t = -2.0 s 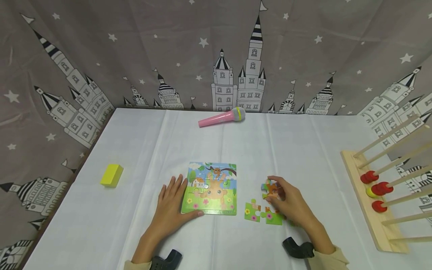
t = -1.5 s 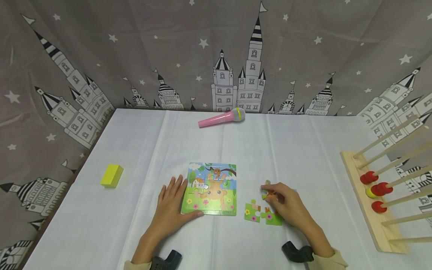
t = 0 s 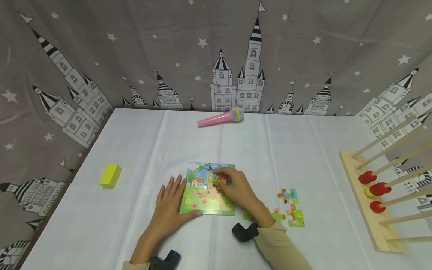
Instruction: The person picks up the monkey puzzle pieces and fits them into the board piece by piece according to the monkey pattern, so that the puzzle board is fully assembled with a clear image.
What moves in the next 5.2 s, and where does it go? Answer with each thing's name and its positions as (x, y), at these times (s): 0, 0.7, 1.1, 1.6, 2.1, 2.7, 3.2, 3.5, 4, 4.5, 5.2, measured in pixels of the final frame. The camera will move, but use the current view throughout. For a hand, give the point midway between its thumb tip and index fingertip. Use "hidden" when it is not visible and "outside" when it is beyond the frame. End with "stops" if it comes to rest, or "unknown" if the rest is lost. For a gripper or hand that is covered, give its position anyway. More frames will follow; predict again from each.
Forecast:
puzzle piece with orange monkey ear and face: (220, 182) (212, 183) (212, 184) (212, 184) (211, 186) stops
right hand: (207, 179) (198, 181) (198, 182) (199, 181) (199, 183) (199, 184) (199, 183) (199, 182) (210, 181) (254, 178) (289, 187)

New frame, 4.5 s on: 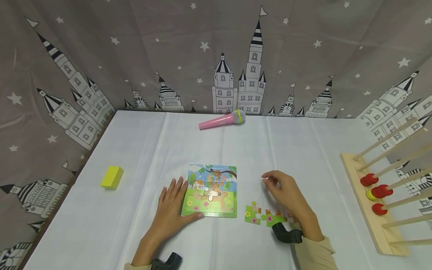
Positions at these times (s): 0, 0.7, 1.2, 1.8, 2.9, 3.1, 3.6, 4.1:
puzzle piece with monkey eye and blue sky: (290, 199) (290, 199) (290, 199) (290, 198) (288, 197) (287, 197) (277, 197) (257, 189)
right hand: (255, 180) (291, 188) (284, 194) (282, 196) (277, 200) (276, 200) (267, 199) (245, 188)

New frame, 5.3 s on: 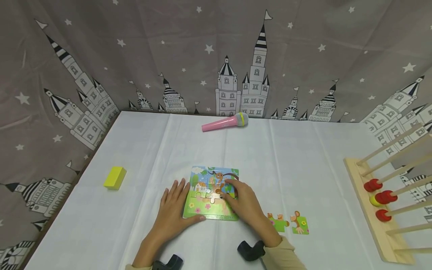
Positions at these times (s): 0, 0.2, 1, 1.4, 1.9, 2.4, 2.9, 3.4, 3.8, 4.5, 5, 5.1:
right hand: (215, 187) (215, 189) (215, 189) (215, 188) (218, 189) (210, 204) (209, 206) (210, 203) (219, 198) (241, 205) (245, 212) (245, 213)

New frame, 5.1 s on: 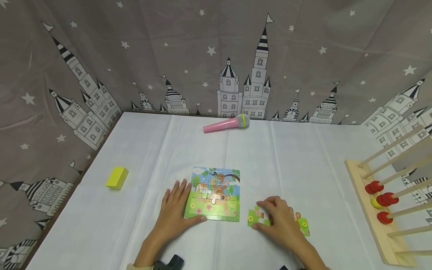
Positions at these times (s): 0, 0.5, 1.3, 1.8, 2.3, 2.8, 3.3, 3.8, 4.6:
green corner puzzle piece with yellow and pink flowers: (256, 218) (256, 218) (255, 218) (254, 219) (252, 220) (238, 207) (209, 200) (198, 199) (197, 205)
right hand: (246, 213) (246, 215) (246, 216) (244, 216) (240, 219) (224, 208) (198, 198) (186, 193) (186, 198)

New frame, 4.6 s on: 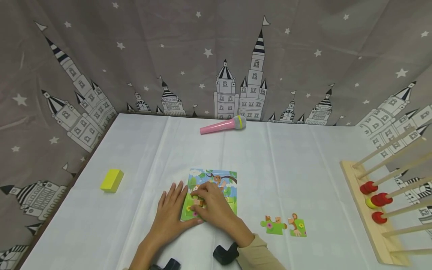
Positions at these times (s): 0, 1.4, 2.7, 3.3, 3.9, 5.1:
right hand: (183, 200) (185, 199) (255, 203) (265, 214) (265, 223) (268, 224)

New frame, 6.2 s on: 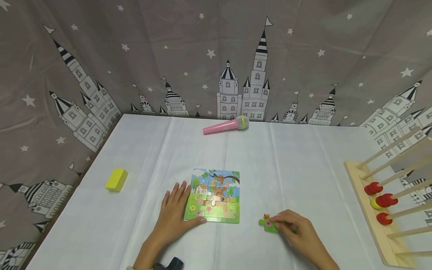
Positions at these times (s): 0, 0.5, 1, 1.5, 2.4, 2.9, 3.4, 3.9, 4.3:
green edge puzzle piece with pink flower and two tabs: (272, 224) (255, 206) (228, 201) (214, 205) (213, 211) stops
right hand: (265, 223) (247, 205) (220, 199) (206, 199) (204, 207) (203, 207) (202, 207) (211, 205) (237, 206)

